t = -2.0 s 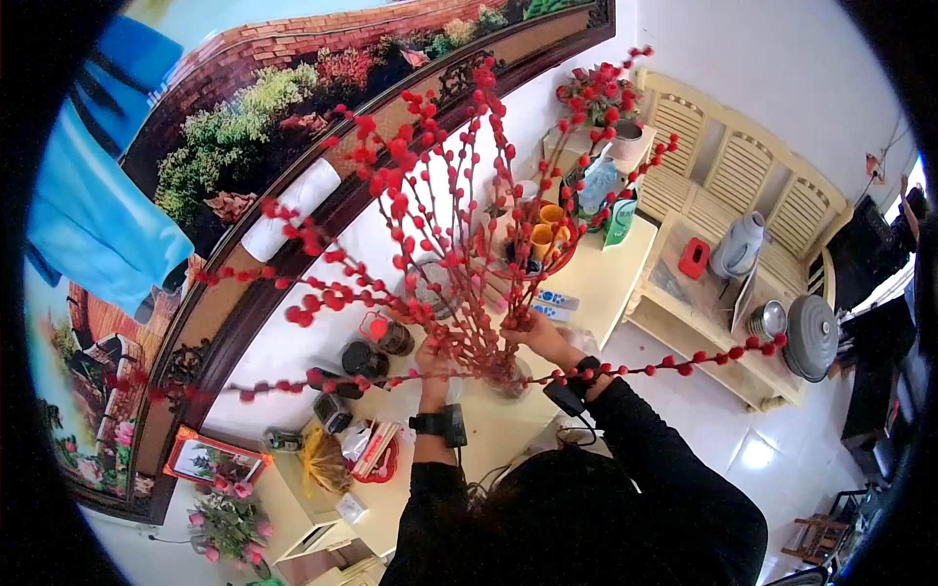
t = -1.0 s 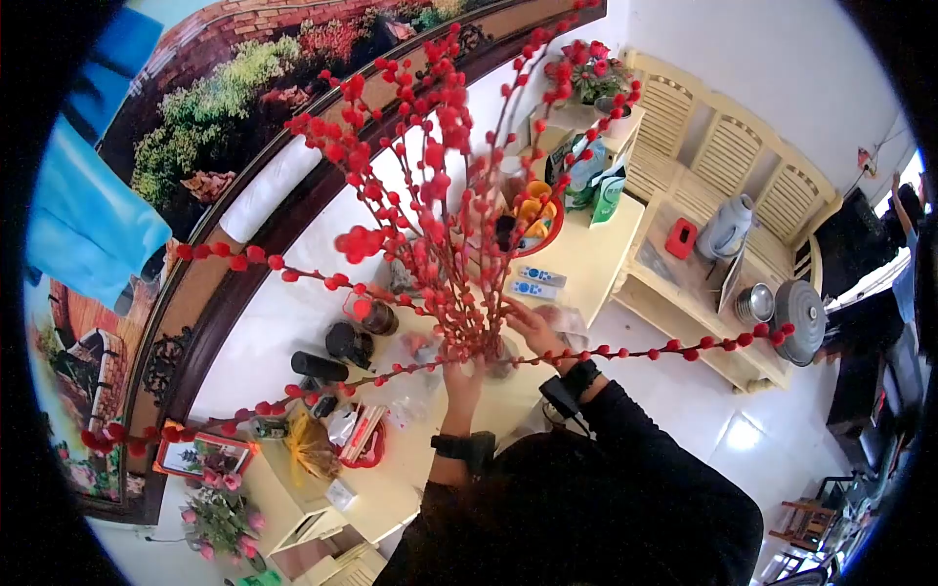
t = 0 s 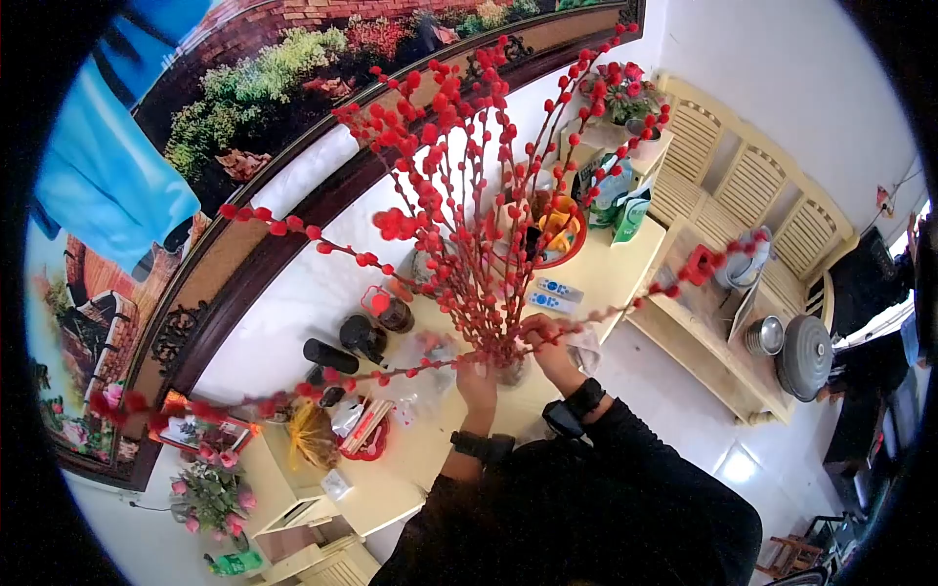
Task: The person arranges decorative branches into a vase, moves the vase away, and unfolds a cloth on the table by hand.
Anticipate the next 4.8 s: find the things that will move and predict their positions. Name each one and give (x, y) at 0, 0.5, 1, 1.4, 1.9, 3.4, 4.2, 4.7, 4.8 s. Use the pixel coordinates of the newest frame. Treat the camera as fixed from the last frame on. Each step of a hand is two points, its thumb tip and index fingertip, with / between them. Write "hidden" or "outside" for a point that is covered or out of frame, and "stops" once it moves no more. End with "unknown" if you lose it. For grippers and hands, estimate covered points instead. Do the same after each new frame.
clear glass vase: (509, 368) (502, 369) (500, 367) (503, 368) (571, 342) (661, 165) (588, 106) (570, 127) (568, 131)
bunch of red-budded decorative branches: (472, 234) (469, 239) (475, 234) (506, 187) (556, 99) (661, 19) (581, 22) (559, 41) (561, 47)
left hand: (491, 357)/(477, 352) (484, 387)/(473, 374) (433, 433)/(426, 421) (440, 419)/(431, 406) (552, 322)/(549, 303) (647, 164)/(629, 133) (593, 259)/(573, 263) (599, 271)/(586, 275) (597, 270)/(586, 276)
right hand: (525, 333)/(522, 327) (502, 373)/(514, 345) (490, 359)/(491, 349) (498, 364)/(515, 335) (557, 340)/(575, 295) (661, 145)/(641, 106) (578, 96)/(571, 80) (561, 119)/(558, 102) (560, 119)/(557, 106)

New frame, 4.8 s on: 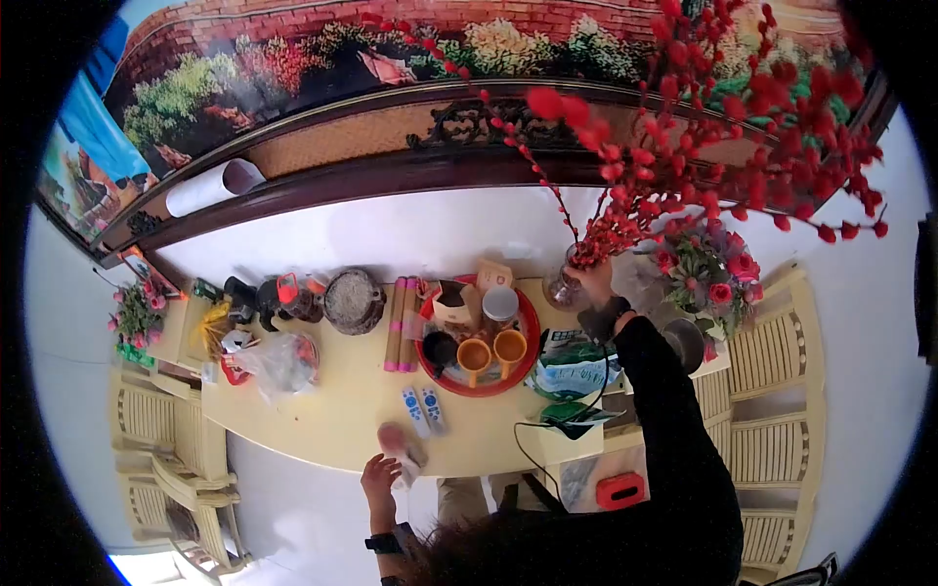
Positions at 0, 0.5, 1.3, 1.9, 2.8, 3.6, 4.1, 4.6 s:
clear glass vase: (566, 286) (560, 296) (562, 308) stops
bunch of red-budded decorative branches: (667, 161) (659, 214) (634, 225) (618, 236) (604, 219) (614, 213) (624, 221) (645, 218)
left hand: (386, 464)/(383, 454) (396, 462)/(393, 455) (401, 468)/(397, 458) (400, 475)/(398, 465) (399, 481)/(401, 470) stops
right hand: (570, 263)/(592, 239) (564, 282)/(585, 271) (565, 291)/(588, 263) (562, 303)/(578, 282) (579, 297)/(587, 283) (582, 284)/(585, 268) (569, 291)/(578, 272) (566, 296)/(591, 272)

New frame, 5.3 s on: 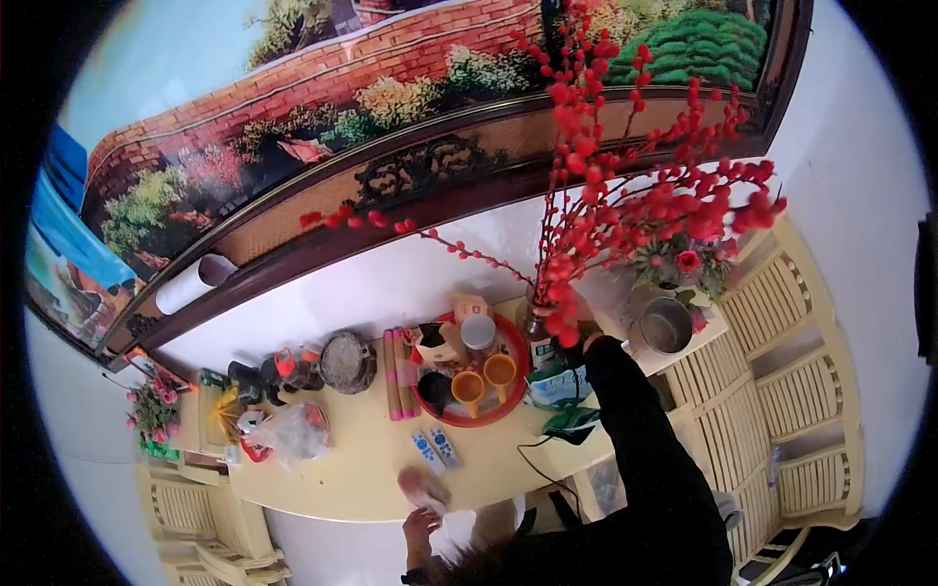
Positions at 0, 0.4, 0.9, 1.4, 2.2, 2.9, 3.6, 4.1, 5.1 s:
stained beige cloth: (424, 489) (424, 489) (424, 489) (424, 489) (424, 489) (408, 492) (330, 507) (319, 506) (346, 474)
left hand: (426, 514)/(426, 508) (424, 503)/(427, 498) (419, 535)/(414, 511) (366, 536)/(362, 535) (318, 547)/(306, 537) (270, 516)/(272, 510) (292, 506)/(303, 500) (296, 503)/(302, 494) (321, 487)/(325, 479)
right hand: (543, 308)/(551, 282) (575, 341)/(573, 334) (466, 539)/(464, 520) (399, 556)/(372, 562) (310, 475)/(310, 467) (397, 509)/(419, 505) (333, 520)/(341, 509) (338, 525)/(334, 515) (327, 475)/(338, 472)

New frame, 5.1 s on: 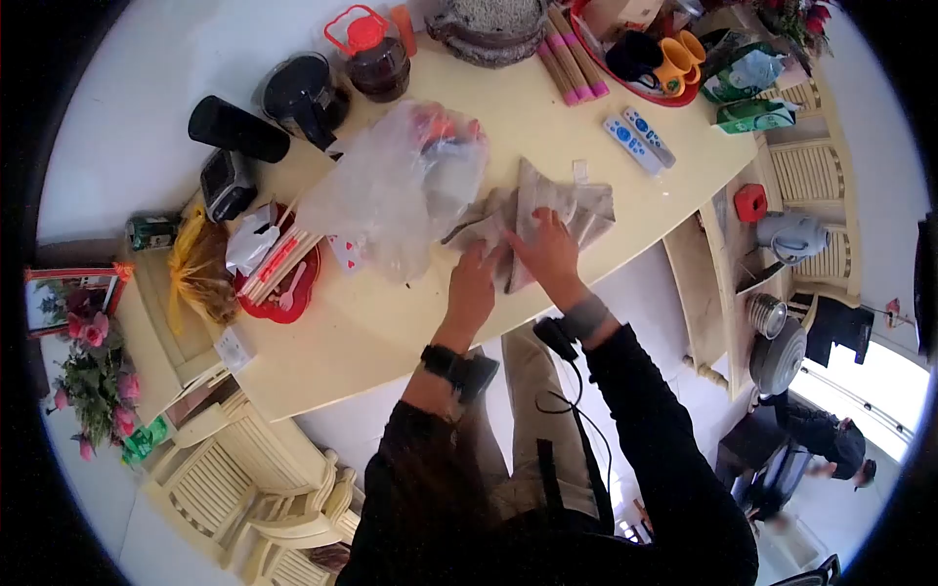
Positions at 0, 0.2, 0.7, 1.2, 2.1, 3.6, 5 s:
stained beige cloth: (535, 220) (525, 232) (585, 258) (609, 172) (555, 212) (584, 279) (564, 296)
left hand: (489, 274)/(499, 249) (488, 285)/(492, 266) (512, 281)/(512, 254) (528, 239)/(549, 215) (486, 252)/(480, 235) (459, 349)/(470, 365) (482, 352)/(492, 344)
right hand: (516, 231)/(538, 214) (539, 252)/(553, 246) (673, 250)/(668, 240) (702, 225)/(704, 218) (686, 242)/(645, 217) (644, 347)/(650, 344) (635, 373)/(633, 361)

